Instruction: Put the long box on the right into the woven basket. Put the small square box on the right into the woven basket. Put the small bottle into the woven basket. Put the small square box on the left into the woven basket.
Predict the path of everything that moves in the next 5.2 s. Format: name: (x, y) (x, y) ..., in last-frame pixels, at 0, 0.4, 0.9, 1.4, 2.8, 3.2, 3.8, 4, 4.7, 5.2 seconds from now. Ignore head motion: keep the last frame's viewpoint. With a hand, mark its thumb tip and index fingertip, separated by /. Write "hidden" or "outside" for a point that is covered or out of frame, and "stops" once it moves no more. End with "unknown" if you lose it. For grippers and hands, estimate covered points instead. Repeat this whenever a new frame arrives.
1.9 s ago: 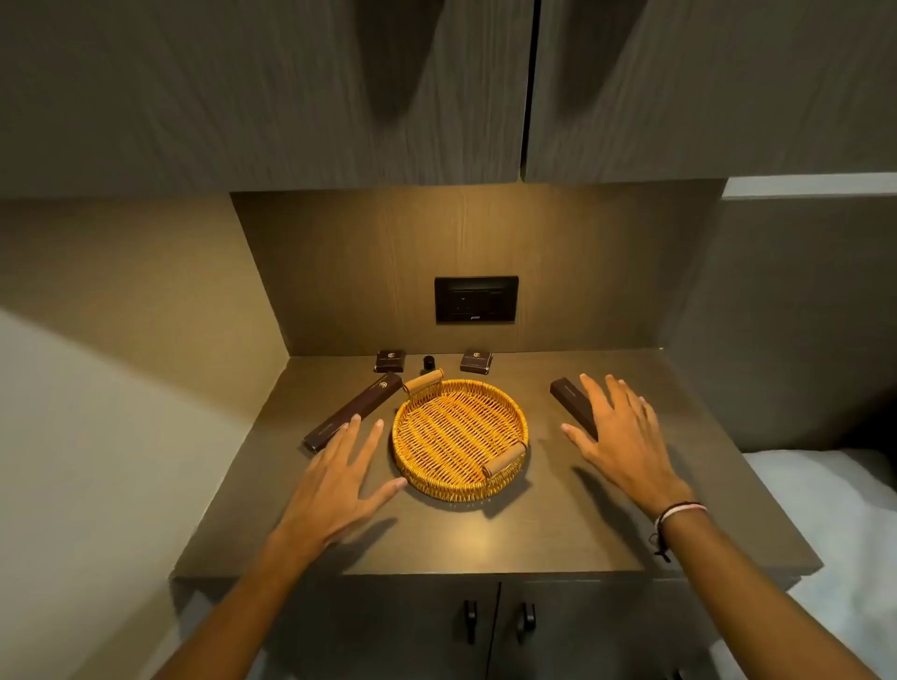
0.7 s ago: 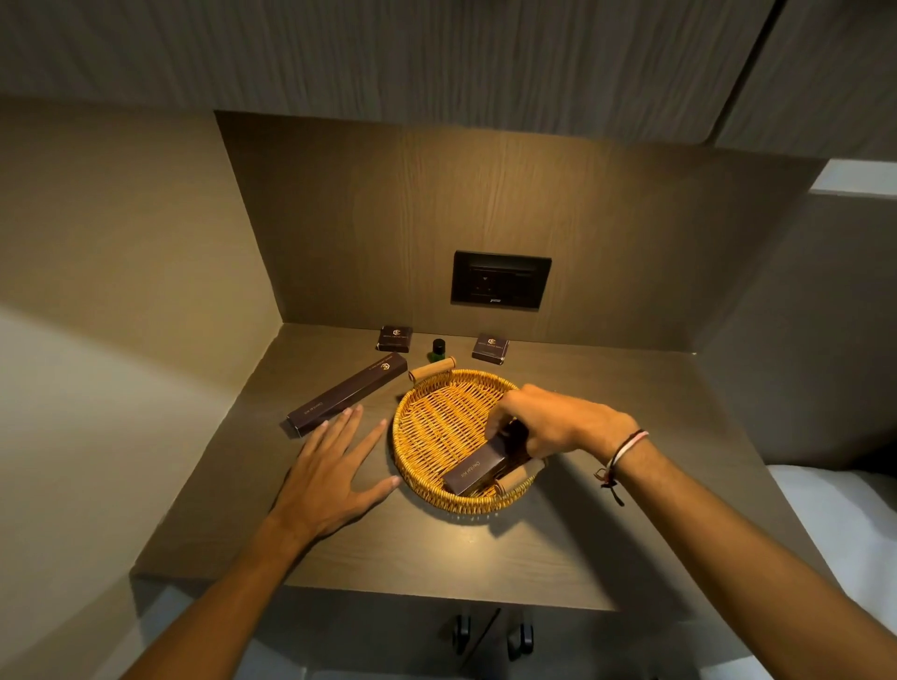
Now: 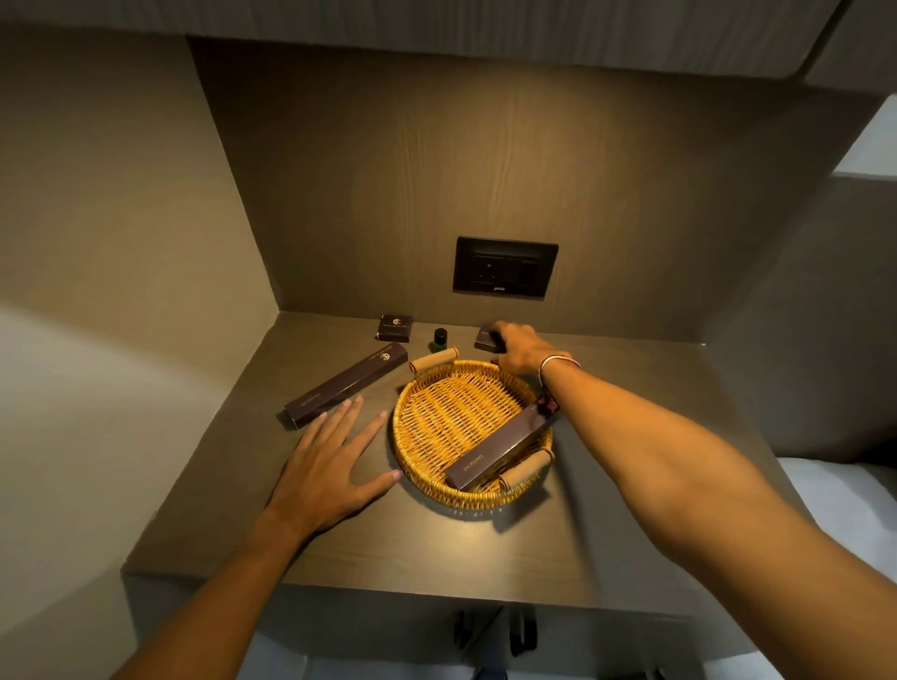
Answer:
small square brown box: (491, 339) (497, 321) (442, 436) stops
small green bottle with black cap: (439, 339) (439, 339) (439, 339) (439, 339) (507, 386) stops
small square brown box: (394, 327) (394, 327) (394, 327) (394, 327) (394, 327) (394, 327) (393, 326) (392, 327) (440, 300) (468, 408)
right hand: (493, 363)/(493, 336) (496, 344)/(500, 308) (459, 447)/(432, 417) (451, 343)/(439, 319) (513, 385)/(501, 375) (507, 381)/(498, 364) (414, 333)/(407, 312) (407, 337)/(402, 318) (446, 323)/(437, 283) (485, 419)/(453, 393)

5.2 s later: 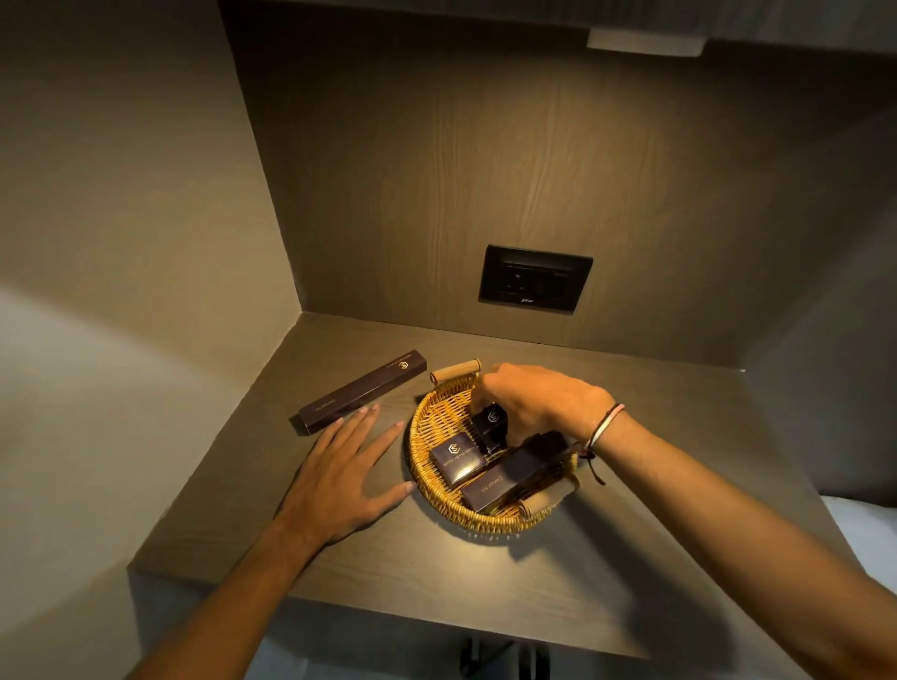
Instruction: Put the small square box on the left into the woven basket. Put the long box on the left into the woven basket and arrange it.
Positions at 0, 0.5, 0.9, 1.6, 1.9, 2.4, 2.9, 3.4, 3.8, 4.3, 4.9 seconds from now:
long dark brown box: (362, 391) (362, 391) (362, 391) (371, 387) (412, 318) (487, 368) (480, 388) (488, 386) stops
left hand: (408, 484)/(399, 417) (409, 483)/(399, 418) (401, 472)/(396, 422) (352, 403)/(354, 383) (396, 349)/(392, 312) (469, 395)/(470, 363) (463, 400)/(465, 381) (474, 414)/(470, 392) (464, 379)/(465, 356) (463, 390)/(488, 358) (429, 408)/(432, 384)
right hand: (507, 439)/(474, 409) (560, 354)/(555, 335) (636, 450)/(649, 422) (638, 446)/(652, 422) (635, 445)/(650, 420) (636, 445)/(653, 421) (634, 445)/(651, 421) (636, 444)/(652, 421) (646, 441)/(653, 427) (516, 501)/(546, 486) (570, 464)/(564, 434)

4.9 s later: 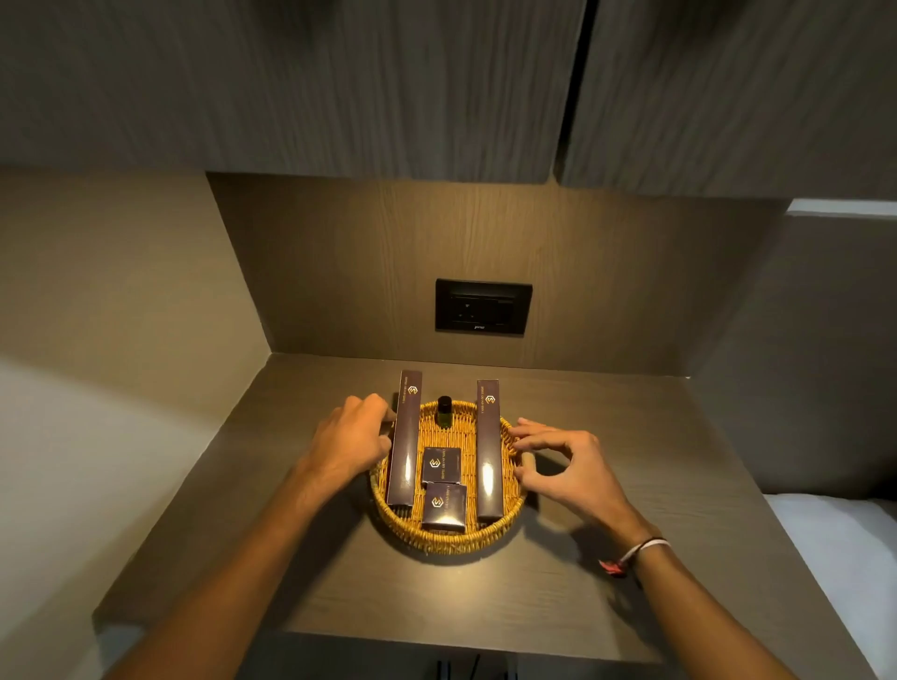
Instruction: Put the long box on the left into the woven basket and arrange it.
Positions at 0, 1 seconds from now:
left hand: (386, 434)/(390, 412) (416, 425)/(393, 380)
right hand: (518, 476)/(511, 448) (488, 423)/(502, 406)

